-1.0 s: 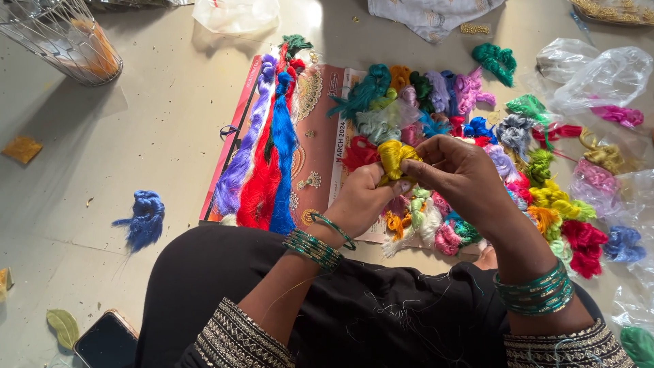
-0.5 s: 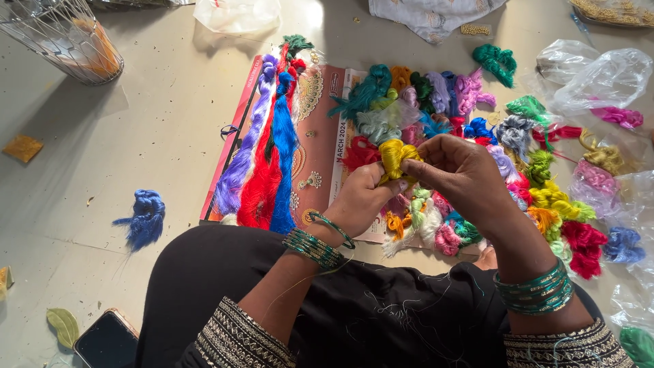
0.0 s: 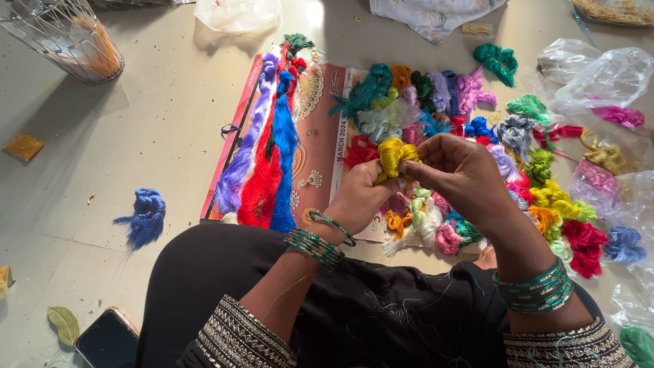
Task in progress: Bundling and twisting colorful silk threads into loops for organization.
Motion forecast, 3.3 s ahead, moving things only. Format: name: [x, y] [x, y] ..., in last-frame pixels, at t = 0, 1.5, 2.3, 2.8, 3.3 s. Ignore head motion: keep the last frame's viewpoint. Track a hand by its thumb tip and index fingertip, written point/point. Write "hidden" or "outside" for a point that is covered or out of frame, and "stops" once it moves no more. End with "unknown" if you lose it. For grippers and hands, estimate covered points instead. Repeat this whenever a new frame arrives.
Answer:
left hand: [403, 181]/[406, 177] [397, 191]/[395, 181] [400, 177]/[405, 163] [398, 177]/[405, 172] [397, 176]/[409, 174]
right hand: [410, 166]/[412, 159] [405, 184]/[408, 163] [413, 166]/[406, 163] [435, 147]/[425, 142] [438, 142]/[423, 136]

